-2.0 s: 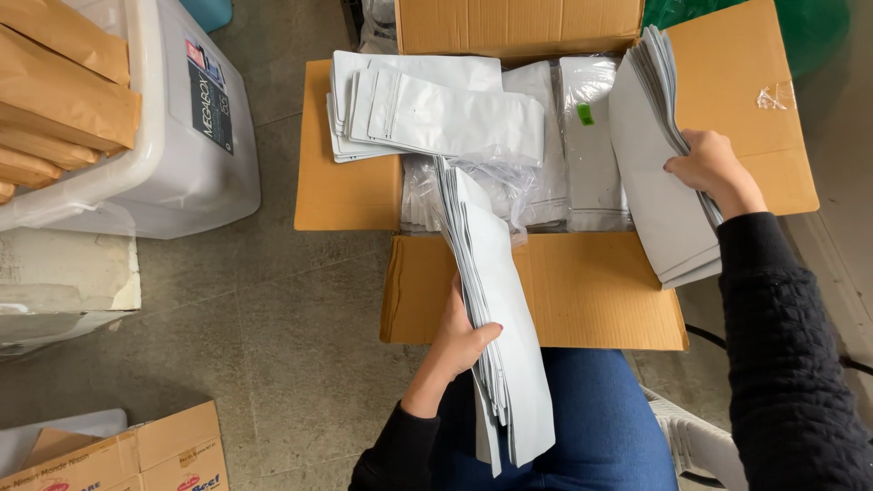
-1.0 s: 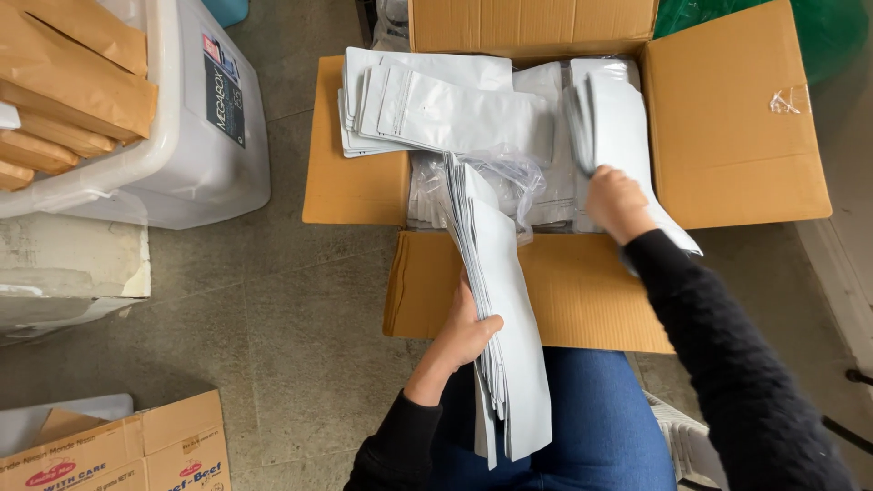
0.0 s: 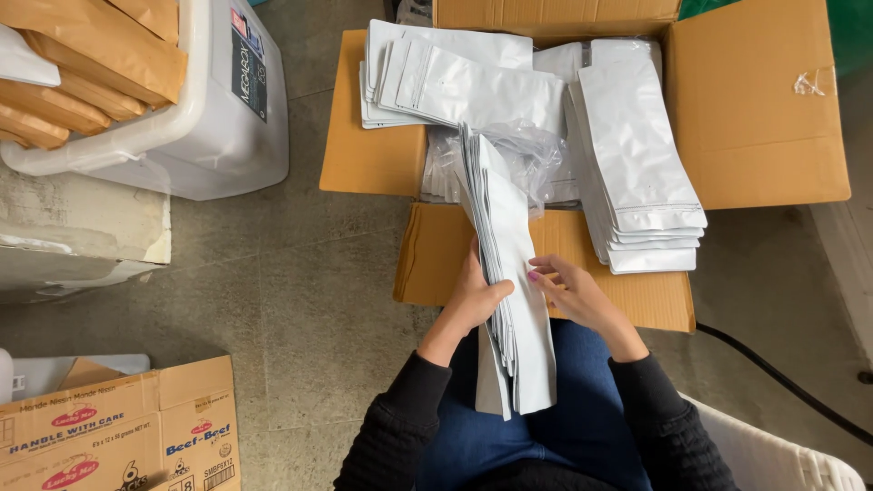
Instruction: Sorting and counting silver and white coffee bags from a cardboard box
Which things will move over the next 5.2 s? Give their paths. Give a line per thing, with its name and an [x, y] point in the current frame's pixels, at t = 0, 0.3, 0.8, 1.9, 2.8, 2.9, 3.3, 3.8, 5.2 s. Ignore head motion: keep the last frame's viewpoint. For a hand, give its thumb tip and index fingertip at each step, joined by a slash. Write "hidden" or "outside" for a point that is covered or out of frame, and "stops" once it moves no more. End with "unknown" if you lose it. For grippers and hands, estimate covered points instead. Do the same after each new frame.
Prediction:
stack of silver-white coffee bags: [507, 270] [506, 272] [505, 273] [513, 265] [520, 264] stops
left hand: [507, 290]/[479, 231] [510, 291]/[479, 232] [511, 289]/[479, 232] [540, 278]/[498, 233] stops
right hand: [531, 277]/[529, 264] [523, 288]/[526, 273] [522, 285]/[524, 274] [530, 306]/[533, 255] [548, 284]/[539, 250] [565, 281]/[560, 242] [557, 297]/[558, 257] [538, 329]/[554, 257] [539, 310]/[538, 285]

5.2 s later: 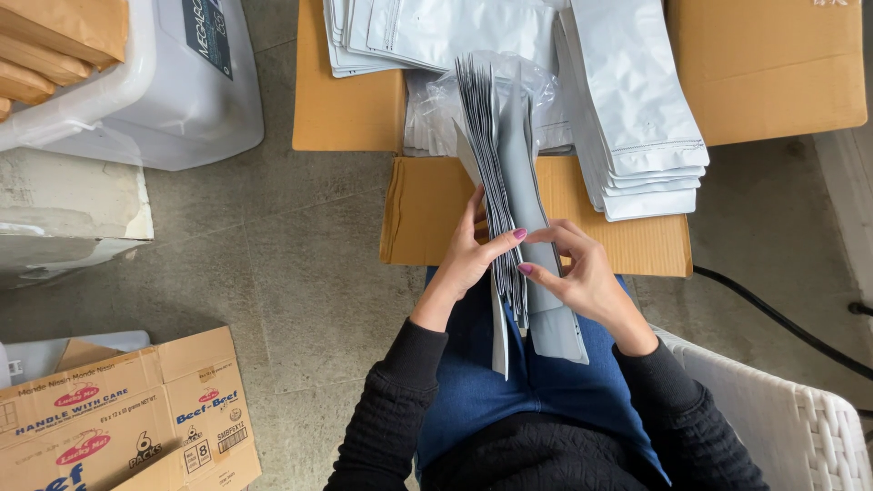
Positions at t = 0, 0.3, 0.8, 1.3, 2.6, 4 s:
right hand: [528, 264]/[526, 238] [531, 263]/[527, 234] [556, 257]/[532, 250] [548, 260]/[530, 231] [526, 276]/[528, 254] [528, 274]/[523, 241]

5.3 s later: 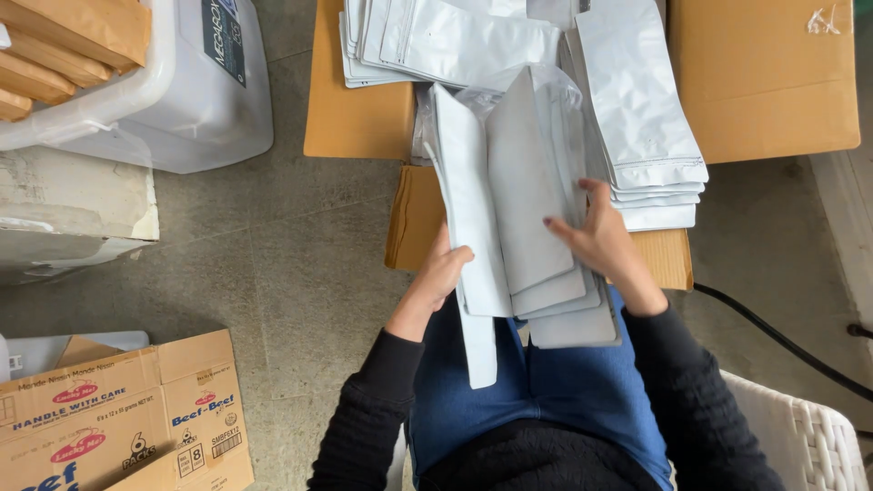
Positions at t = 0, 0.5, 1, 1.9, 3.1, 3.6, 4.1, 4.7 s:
thick stack of silver-white coffee bags: [637, 112] [637, 112] [637, 112] [637, 112] [831, 50] [831, 26] [514, 206] [485, 261]
stack of silver-white coffee bags: [532, 205] [551, 206] [496, 192] [495, 239] [653, 136] [645, 142] stops
thin bunch of white coffee bags: [467, 225] [464, 258] [428, 212] stops
left hand: [474, 254]/[458, 208] [455, 285]/[441, 268] [414, 219]/[470, 218] [485, 230]/[450, 200] [640, 132]/[601, 94] [621, 98]/[591, 88] [503, 156]/[500, 182] [510, 238]/[451, 194]
right hand: [552, 225]/[583, 178] [572, 213]/[570, 205] [556, 246]/[553, 232] [525, 194]/[523, 192] [834, 38]/[852, 40] outside [533, 178]/[534, 170] [511, 240]/[499, 236]

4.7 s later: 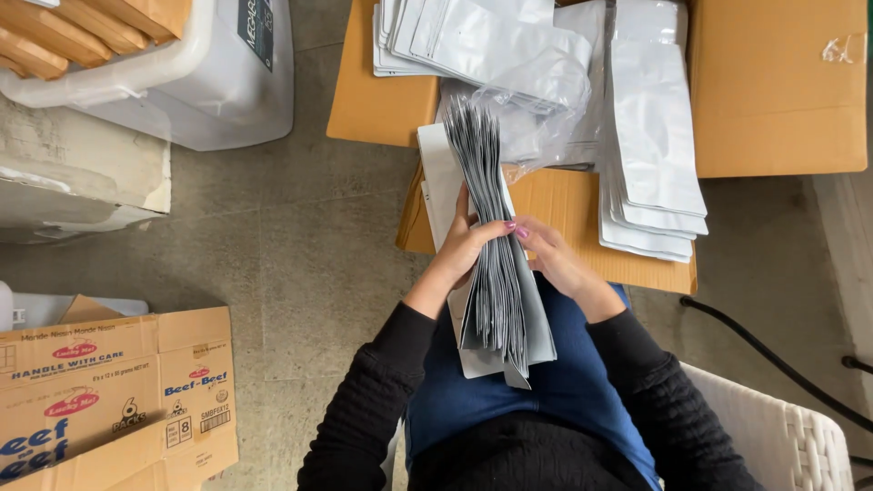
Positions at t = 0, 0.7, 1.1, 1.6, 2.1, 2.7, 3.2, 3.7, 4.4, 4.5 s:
thick stack of silver-white coffee bags: [494, 239] [493, 235] [495, 231] [497, 229] [501, 228] stops
right hand: [519, 228]/[506, 225] [524, 243]/[520, 221] [524, 253]/[509, 236] [519, 266]/[521, 238] [545, 254]/[537, 220] [550, 250]/[533, 223] [538, 253]/[522, 238] [538, 255]/[530, 236] [560, 249]/[524, 224] [563, 251]/[521, 229]

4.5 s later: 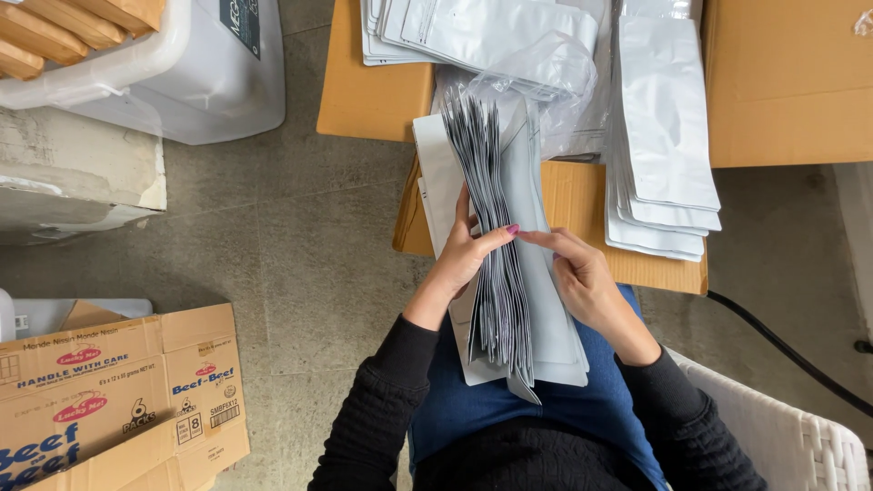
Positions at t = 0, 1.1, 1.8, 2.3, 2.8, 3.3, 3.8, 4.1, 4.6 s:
right hand: [565, 258]/[520, 237] [542, 260]/[530, 253] [543, 259]/[529, 244] [530, 268]/[529, 244] [556, 267]/[539, 240] [526, 270]/[534, 265] [553, 261]/[548, 245] [529, 271]/[531, 259] [539, 272]/[531, 254]

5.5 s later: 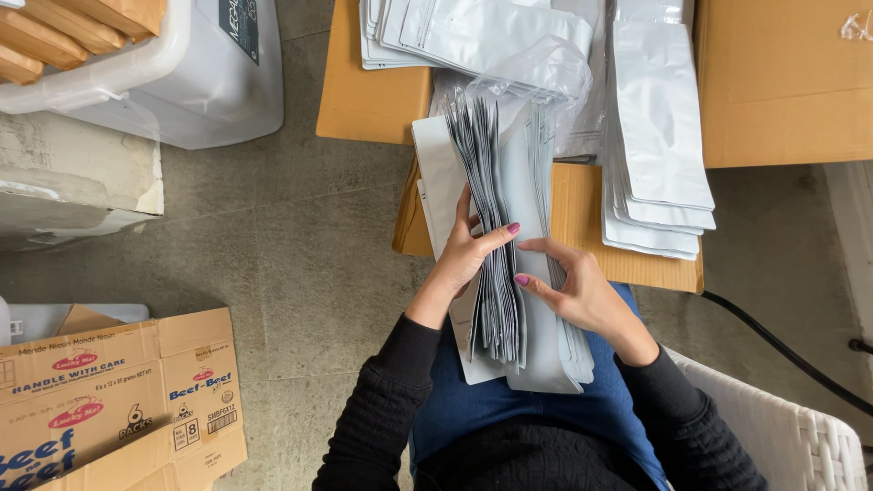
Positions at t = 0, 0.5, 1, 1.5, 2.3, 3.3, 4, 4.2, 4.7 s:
right hand: [517, 276]/[515, 244] [546, 272]/[520, 247] [518, 284]/[524, 256] [542, 271]/[519, 254] [550, 272]/[533, 238] [508, 280]/[521, 262] [546, 271]/[518, 263] [517, 280]/[519, 269] [547, 283]/[511, 253]

